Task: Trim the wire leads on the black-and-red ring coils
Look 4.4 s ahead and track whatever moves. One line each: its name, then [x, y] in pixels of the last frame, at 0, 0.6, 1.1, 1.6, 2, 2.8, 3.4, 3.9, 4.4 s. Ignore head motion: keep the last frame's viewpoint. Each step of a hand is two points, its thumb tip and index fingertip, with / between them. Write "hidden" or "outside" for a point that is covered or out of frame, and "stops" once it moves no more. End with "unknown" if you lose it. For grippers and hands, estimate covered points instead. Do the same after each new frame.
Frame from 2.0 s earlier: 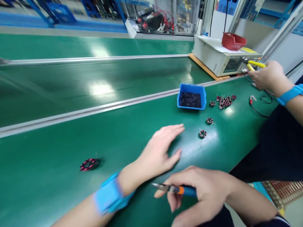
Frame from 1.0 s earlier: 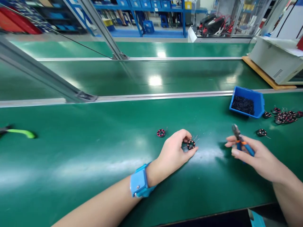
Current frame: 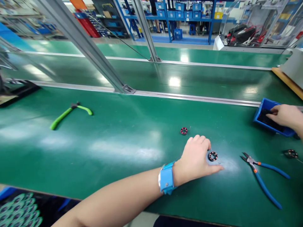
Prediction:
black-and-red ring coil: [213, 156] [212, 149] [214, 149] [214, 150] [214, 150] [213, 149] [216, 152] [208, 148] [180, 126]
left hand: [223, 172]/[210, 154] [219, 156]/[217, 146] [218, 155]/[219, 148] [219, 156]/[218, 149] [219, 156]/[219, 148] [218, 155]/[220, 146] [219, 158]/[220, 152] [215, 152]/[216, 147] [195, 136]/[196, 120]
right hand: [270, 112]/[271, 116] [254, 121]/[255, 125] [226, 138]/[226, 142] [225, 138]/[224, 142] [225, 138]/[224, 143] [223, 149]/[219, 140] [223, 151]/[218, 151] [223, 153]/[214, 145] [285, 149]/[295, 137]

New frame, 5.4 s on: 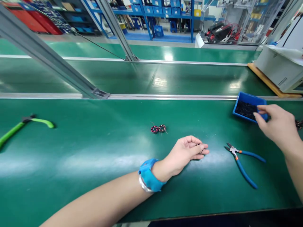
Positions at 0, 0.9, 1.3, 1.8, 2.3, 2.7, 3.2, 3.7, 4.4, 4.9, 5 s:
black-and-red ring coil: [201, 149] [199, 147] [197, 141] [197, 143] [197, 143] [197, 143] [198, 142] [198, 143] [201, 146] [197, 145] [196, 145]
left hand: [208, 147]/[202, 146] [205, 140]/[202, 142] [206, 147]/[199, 140] [206, 150]/[199, 144] [206, 150]/[198, 144] [206, 150]/[198, 144] [207, 149]/[198, 144] [207, 150]/[198, 145] [209, 155]/[203, 150] [200, 154]/[201, 144] [198, 154]/[201, 146]
right hand: [253, 115]/[252, 110] [245, 113]/[245, 115] [208, 138]/[212, 141] [208, 138]/[211, 138] [208, 138]/[211, 139] [208, 138]/[211, 139] [208, 138]/[211, 139] [206, 144]/[205, 138] [208, 150]/[202, 151] [236, 169]/[245, 139] [241, 172]/[247, 146]

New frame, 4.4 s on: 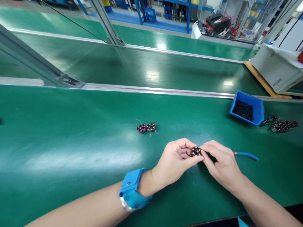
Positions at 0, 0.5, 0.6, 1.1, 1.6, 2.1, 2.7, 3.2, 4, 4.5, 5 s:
blue-handled cutting pliers: [240, 154] [240, 154] [240, 154] [223, 153] [215, 160] [215, 161] [217, 162] [240, 147] outside [295, 115] [256, 124]
black-and-red ring coil: [196, 151] [186, 150] [185, 151] [185, 161] [187, 164] [188, 165] [188, 163] [170, 146] [156, 139] stops
pile of black-and-red ring coils: [282, 125] [282, 125] [282, 125] [282, 125] [282, 125] [282, 125] [282, 125] [282, 125] [282, 125] [272, 122] [250, 133]
blue bin of black sleeves: [246, 108] [246, 108] [246, 108] [246, 108] [246, 108] [246, 108] [246, 108] [246, 108] [246, 108] [238, 96] [240, 98]
left hand: [203, 160]/[197, 153] [194, 158]/[195, 147] [191, 159]/[194, 149] [188, 163]/[196, 158] [190, 167]/[197, 159] [190, 170]/[197, 162] [191, 167]/[197, 161] [176, 159]/[180, 145] [257, 136]/[266, 121] [266, 136]/[263, 103] [258, 150]/[256, 113]
right hand: [202, 153]/[195, 155] [230, 171]/[240, 141] [234, 174]/[241, 147] [218, 154]/[218, 155] [211, 168]/[218, 175] [211, 170]/[220, 177] [211, 169]/[219, 176] [219, 151]/[216, 155] [290, 154]/[283, 148] [281, 116]/[281, 114] [247, 126]/[245, 122]

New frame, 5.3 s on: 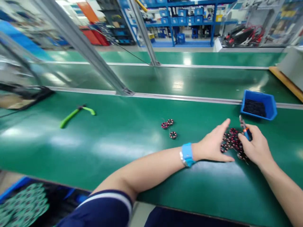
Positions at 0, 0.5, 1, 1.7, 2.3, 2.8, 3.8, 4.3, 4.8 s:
blue-handled cutting pliers: [246, 131] [243, 153] [231, 161] [206, 158] [202, 148] [208, 148] [211, 164] [209, 163] [208, 163]
pile of black-and-red ring coils: [234, 143] [225, 139] [232, 143] stops
black-and-red ring coil: hidden [216, 138] [203, 144] [182, 151] [190, 162] [190, 159] [187, 154] stops
left hand: [234, 162]/[230, 120] [214, 143]/[222, 132] [202, 155]/[209, 134] [193, 162]/[190, 153] [194, 173]/[200, 146] [194, 169]/[198, 147] [193, 165]/[194, 151] stops
right hand: [242, 134]/[242, 127] [236, 160]/[234, 147] [227, 169]/[220, 157] [201, 165]/[195, 157] [192, 152]/[194, 146] [197, 155]/[200, 148] [206, 169]/[201, 165] [203, 169]/[199, 165] [202, 168]/[199, 169]

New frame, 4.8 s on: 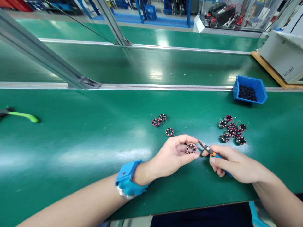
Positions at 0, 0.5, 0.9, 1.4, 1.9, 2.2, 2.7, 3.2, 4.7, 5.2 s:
blue-handled cutting pliers: [214, 154] [219, 154] [219, 160] [219, 159] [219, 157] [214, 157] [213, 157] [213, 157] [249, 86] [220, 128]
black-and-red ring coil: [191, 149] [191, 157] [190, 160] [191, 159] [192, 158] [193, 156] [194, 157] [193, 156] [194, 144] [198, 149]
left hand: [202, 159]/[199, 144] [197, 173]/[201, 153] [196, 176]/[202, 157] [196, 176]/[203, 158] [198, 173]/[201, 154] [201, 171]/[201, 153] [201, 170]/[200, 155] [201, 170]/[201, 153] [197, 152]/[198, 142] [200, 155]/[202, 145]
right hand: [209, 160]/[205, 162] [215, 162]/[211, 165] [216, 169]/[209, 169] [217, 169]/[212, 170] [215, 166]/[213, 169] [211, 164]/[211, 170] [212, 165]/[212, 172] [212, 165]/[216, 172] [248, 92]/[246, 88] [207, 137]/[207, 129]

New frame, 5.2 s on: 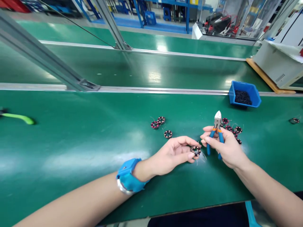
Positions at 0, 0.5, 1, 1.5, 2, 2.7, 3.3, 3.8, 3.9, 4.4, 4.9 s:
blue-handled cutting pliers: [217, 131] [212, 134] [212, 134] [212, 135] [212, 140] [215, 150] [210, 162] [233, 133] [239, 131] [253, 95] [236, 91]
black-and-red ring coil: [196, 151] [197, 152] [197, 152] [197, 153] [197, 151] [197, 154] [195, 156] [177, 142] [178, 137] [157, 120] [157, 120]
left hand: [198, 157]/[200, 147] [199, 158]/[202, 148] [197, 159]/[201, 148] [197, 159]/[201, 148] [198, 157]/[199, 148] [198, 157]/[197, 150] [196, 160]/[195, 152] [178, 148]/[179, 142] [179, 146]/[181, 135] [188, 127]/[190, 118] [219, 130]/[217, 124]
right hand: [205, 139]/[205, 131] [201, 141]/[200, 134] [201, 142]/[200, 135] [201, 142]/[200, 136] [201, 145]/[199, 140] [205, 149]/[200, 147] [205, 159]/[195, 151] [222, 135]/[221, 126] [225, 132]/[226, 122] [247, 102]/[246, 95] [238, 100]/[238, 94]

